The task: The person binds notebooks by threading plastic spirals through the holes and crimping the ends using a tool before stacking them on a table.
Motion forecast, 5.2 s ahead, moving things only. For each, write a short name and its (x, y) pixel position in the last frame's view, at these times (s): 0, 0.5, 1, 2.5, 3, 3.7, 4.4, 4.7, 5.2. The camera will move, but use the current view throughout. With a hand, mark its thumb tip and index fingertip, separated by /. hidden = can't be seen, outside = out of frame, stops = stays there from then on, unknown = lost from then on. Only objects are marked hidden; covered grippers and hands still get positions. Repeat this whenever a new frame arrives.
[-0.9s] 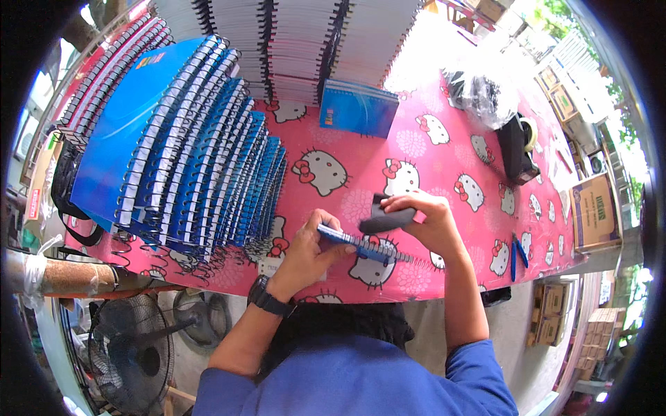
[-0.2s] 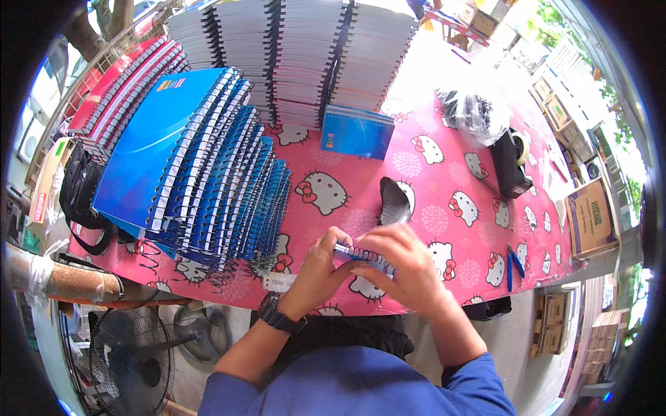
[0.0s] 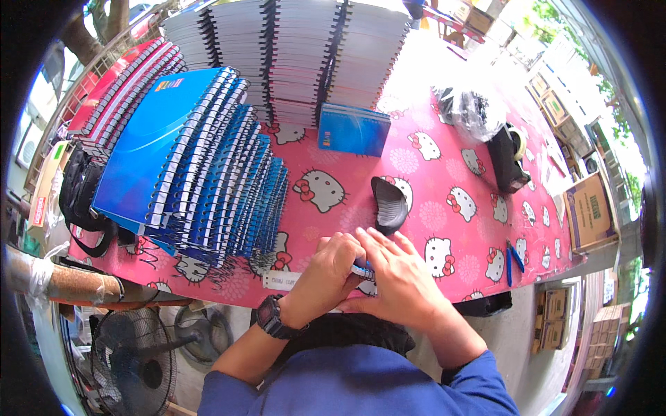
small blue notebook: (362, 270) (366, 272) (352, 262) (340, 259) (159, 133) (162, 143) stops
small blue notebook: hidden hidden hidden hidden (362, 126) (389, 251) (338, 259) stops
black plastic spiral: hidden hidden hidden hidden hidden hidden (478, 172) (491, 160) (384, 259)
left hand: (361, 273)/(360, 254) (357, 275)/(357, 257) (359, 271)/(350, 251) (352, 315)/(355, 294) (123, 223)/(106, 225) (379, 262)/(389, 234) (345, 267)/(360, 252) (352, 266)/(361, 250) (356, 265)/(363, 253)
right hand: (345, 303)/(362, 231) (351, 281)/(356, 258) (349, 275)/(346, 255) (386, 195)/(387, 189) (389, 128)/(402, 120) (386, 247)/(393, 234) (481, 177)/(482, 175) (484, 181)/(484, 167) (389, 268)/(387, 257)

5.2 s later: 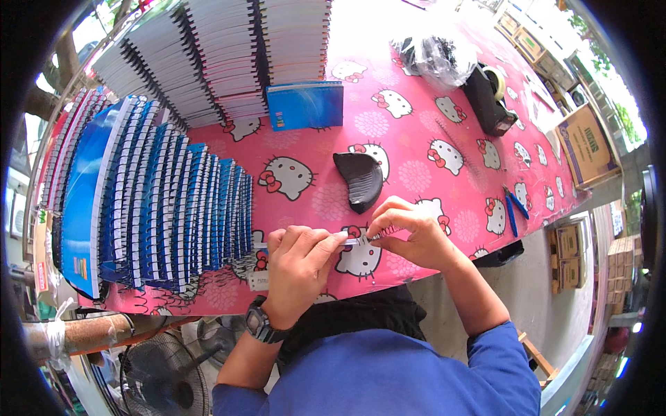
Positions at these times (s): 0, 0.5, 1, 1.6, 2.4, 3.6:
black curved spiral-threading tool: (360, 180) (360, 180) (364, 176) (386, 208) (377, 194) (341, 228)
small blue notebook: (312, 244) (296, 243) (299, 240) (322, 225) (326, 232) (338, 241)
left hand: (338, 248)/(341, 235) (354, 248)/(352, 235) (378, 253)/(365, 241) (357, 234)/(344, 226) (360, 238)/(341, 200) (324, 244)/(307, 230)
right hand: (375, 244)/(370, 233) (370, 244)/(350, 220) (391, 192)/(359, 159) (384, 200)/(365, 179) (373, 205)/(359, 186) (344, 220)/(334, 204)

